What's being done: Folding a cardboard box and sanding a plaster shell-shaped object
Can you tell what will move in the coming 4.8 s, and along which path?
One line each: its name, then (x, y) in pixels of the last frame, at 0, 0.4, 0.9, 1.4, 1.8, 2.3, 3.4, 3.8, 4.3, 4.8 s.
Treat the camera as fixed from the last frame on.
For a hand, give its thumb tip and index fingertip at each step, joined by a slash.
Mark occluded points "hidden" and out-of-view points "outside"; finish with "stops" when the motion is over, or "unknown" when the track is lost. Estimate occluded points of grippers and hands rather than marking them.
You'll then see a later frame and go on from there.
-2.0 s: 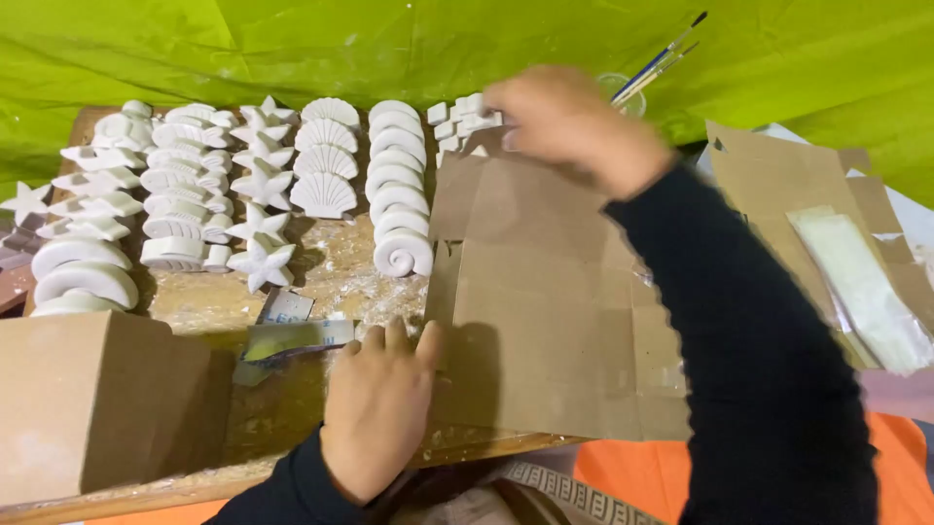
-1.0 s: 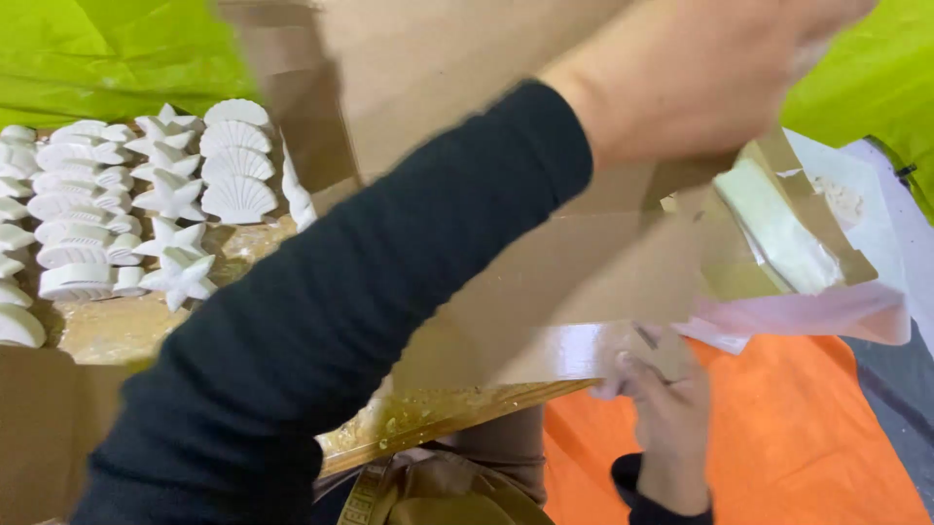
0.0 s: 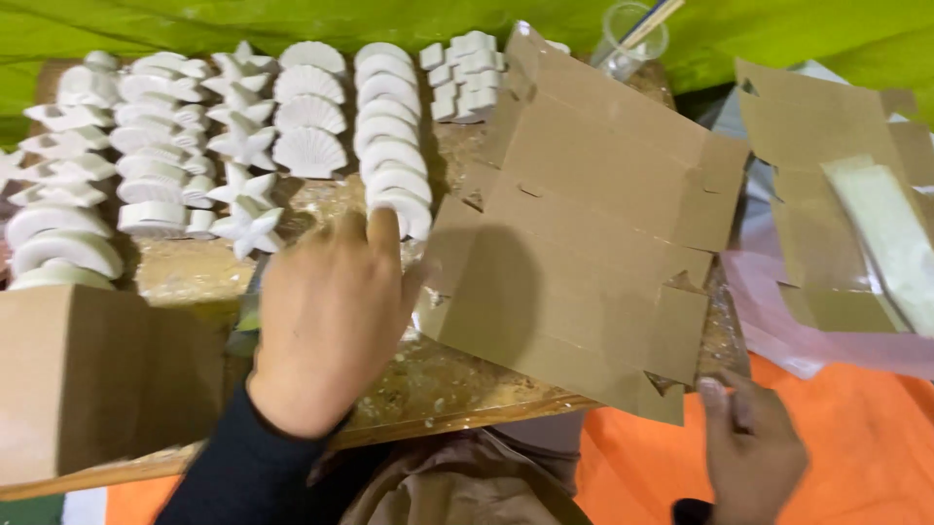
brown die-cut cardboard box with hinged lid: (587, 226) (584, 226) (571, 211) (591, 213) (597, 212) (607, 204) (607, 195) (605, 195) (607, 204) (599, 209)
left hand: (428, 267)/(376, 241) (421, 326)/(411, 295) (409, 339)/(426, 311) (460, 317)/(446, 275) (466, 304)/(460, 275) (471, 296)/(465, 271) (479, 287)/(464, 273) (488, 273)/(473, 260) (492, 285)/(480, 253) (493, 290)/(487, 265)
right hand: (714, 385)/(722, 376) (479, 296)/(472, 296) (458, 288)/(432, 274) (486, 287)/(496, 241) (479, 294)/(476, 256) (484, 286)/(477, 259) (485, 289)/(483, 297) (478, 294)/(492, 297) (503, 185)/(466, 174) (509, 208)/(516, 214)

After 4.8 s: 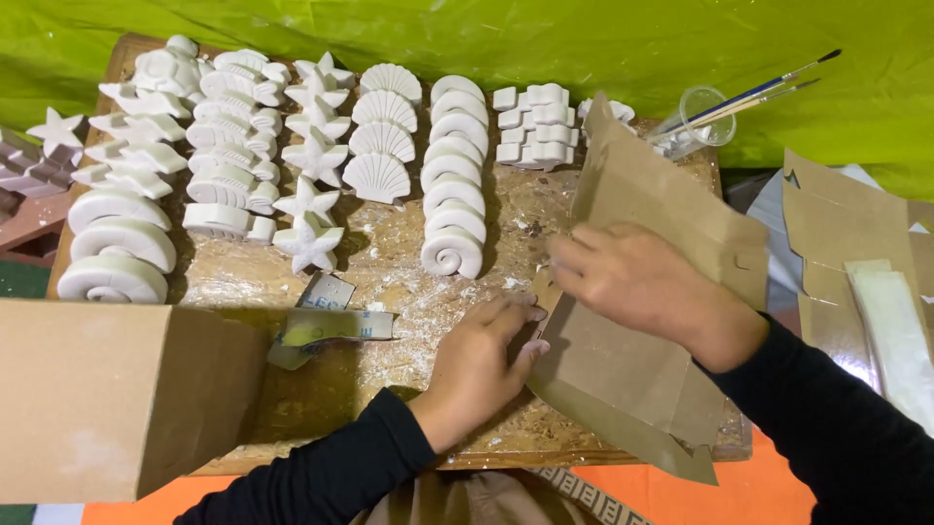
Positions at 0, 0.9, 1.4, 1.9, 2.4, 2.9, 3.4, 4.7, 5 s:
brown die-cut cardboard box with hinged lid: (657, 292) (681, 309) (671, 299) (664, 301) (669, 315) (670, 315) (675, 318) (658, 298) (666, 294)
left hand: (541, 346)/(538, 320) (540, 339)/(536, 313) (540, 333)/(537, 313) (554, 356)/(551, 333) (556, 287)/(551, 277) (578, 256)/(561, 262) (564, 350)/(533, 315) (529, 309)/(530, 299) (524, 295)/(525, 293)
right hand: (568, 270)/(573, 277) (570, 306)/(565, 305) (570, 296)/(565, 294) (586, 305)/(562, 289) (561, 296)/(560, 291) (567, 320)/(568, 300) (585, 275)/(579, 255) (572, 255)/(566, 258) (575, 256)/(572, 260)

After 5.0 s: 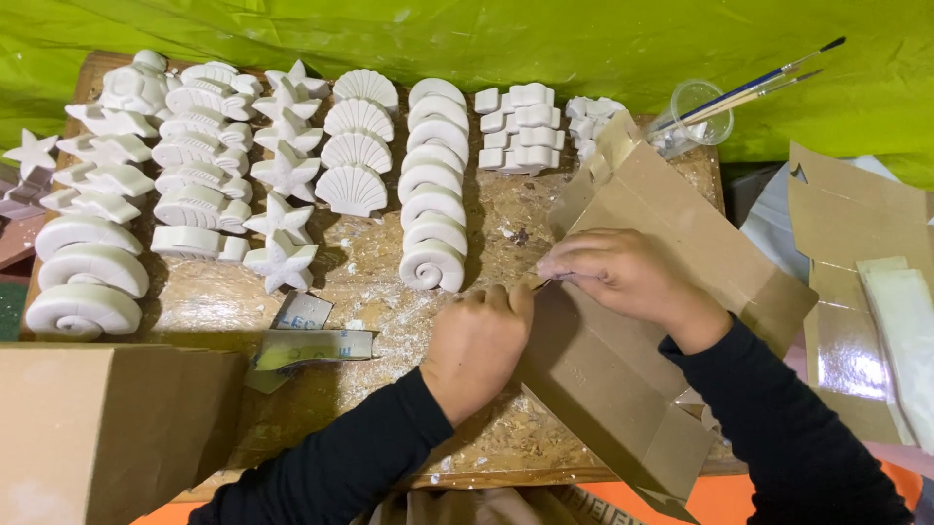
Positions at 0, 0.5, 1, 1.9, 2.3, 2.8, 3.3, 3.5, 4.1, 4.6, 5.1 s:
brown die-cut cardboard box with hinged lid: (654, 309) (659, 309) (660, 316) (658, 307) (633, 278) (610, 271) (608, 284) (594, 279) (592, 277) (590, 278) (580, 276)
left hand: (507, 310)/(508, 308) (507, 312)/(509, 311) (499, 305)/(505, 303) (492, 287)/(498, 289) (475, 275)/(477, 285) (532, 301)/(526, 287) (658, 513)/(660, 432) (629, 460)/(629, 464) (619, 484)/(623, 484) (632, 472)/(663, 453) (604, 472)/(642, 437)
right hand: (556, 270)/(554, 275) (566, 279)/(545, 289) (545, 284)/(539, 296) (697, 335)/(681, 295) (773, 341)/(825, 313) (695, 377)/(725, 347) (688, 382)/(747, 346) (684, 375)/(723, 353) (679, 400)/(709, 363) (690, 373)/(697, 370) (707, 347)/(703, 355)

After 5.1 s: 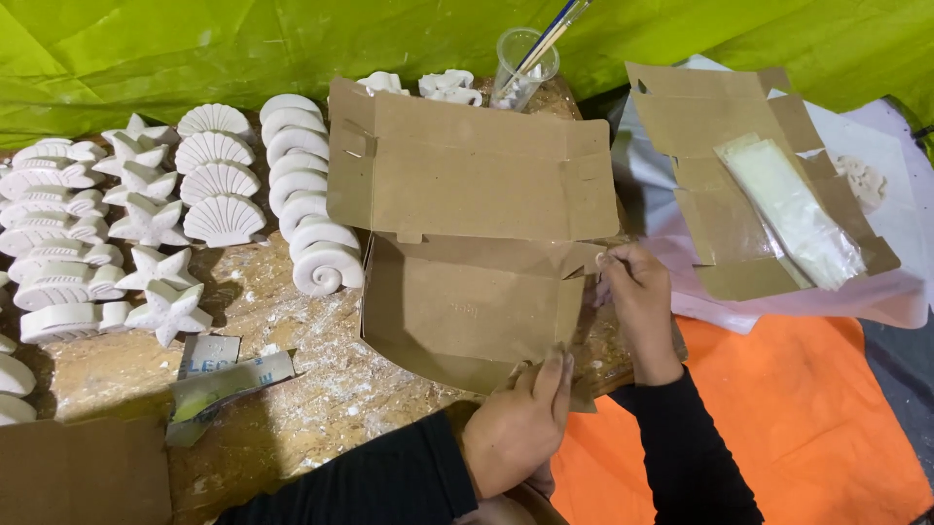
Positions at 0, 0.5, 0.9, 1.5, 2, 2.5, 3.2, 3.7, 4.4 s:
left hand: (549, 403)/(569, 358) (559, 399)/(550, 359) (546, 363)/(536, 340) (534, 348)/(523, 361) (517, 343)/(511, 353) (527, 350)/(522, 362) (540, 360)/(533, 368) (529, 352)/(522, 370) (535, 369)/(529, 380)
right hand: (602, 259)/(601, 268) (607, 333)/(606, 331) (582, 386)/(590, 368) (560, 383)/(572, 369) (545, 391)/(556, 384) (551, 367)/(559, 375) (556, 365)/(561, 379) (558, 377)/(570, 395) (547, 371)/(567, 398)

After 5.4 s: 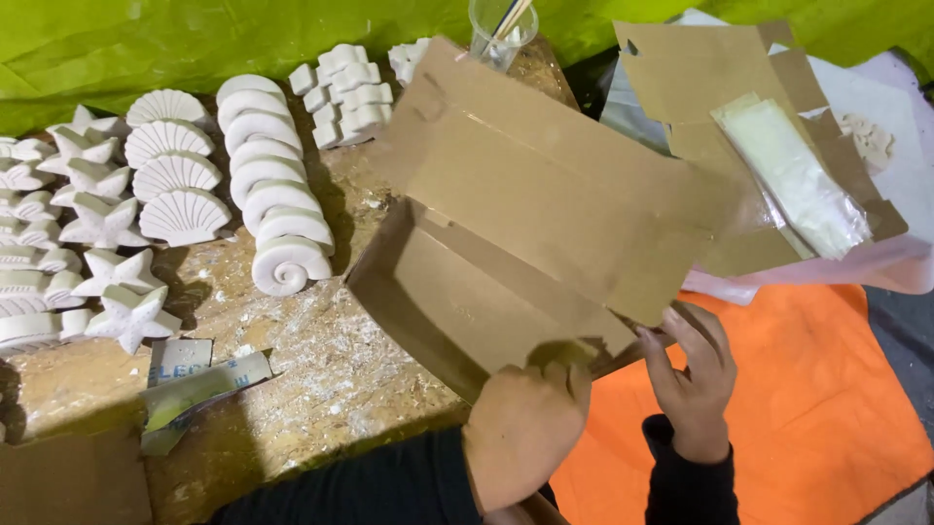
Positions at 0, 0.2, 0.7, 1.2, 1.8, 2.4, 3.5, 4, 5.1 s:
brown die-cut cardboard box with hinged lid: (533, 236) (562, 236) (550, 240) (545, 233) (534, 231) (543, 231) (552, 237) (533, 258) (483, 202)
left hand: (540, 402)/(561, 389) (550, 405)/(562, 409) (482, 366)/(494, 348) (451, 370)/(476, 363) (481, 355)/(501, 338) (486, 353)/(491, 349) (535, 400)/(511, 358) (410, 264)/(325, 202) (372, 237)/(345, 211)
right hand: (649, 328)/(664, 313) (670, 331)/(665, 325) (599, 372)/(603, 353) (565, 341)/(559, 345) (543, 344)/(544, 358) (545, 362)/(545, 377) (718, 275)/(730, 212) (683, 161)/(682, 113) (569, 196)/(602, 156)

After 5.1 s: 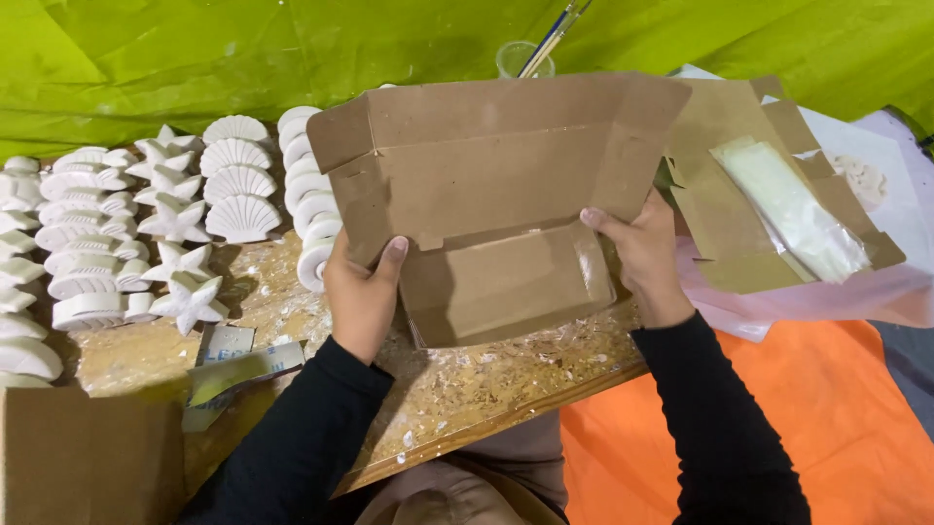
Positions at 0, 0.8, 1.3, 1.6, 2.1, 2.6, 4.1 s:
brown die-cut cardboard box with hinged lid: (499, 211) (503, 210) (500, 213) (505, 216) (495, 204) (507, 192) (509, 200)
left hand: (400, 236)/(378, 214) (416, 254)/(369, 209) (416, 254)/(359, 202) (423, 255)/(367, 204) (414, 258)/(365, 209) (402, 226)/(354, 181) (400, 228)/(361, 190)
right hand: (576, 211)/(605, 176) (658, 182)/(714, 163) (524, 242)/(517, 211) (554, 232)/(559, 188) (611, 218)/(670, 173) (602, 204)/(604, 179) (578, 221)/(581, 203)

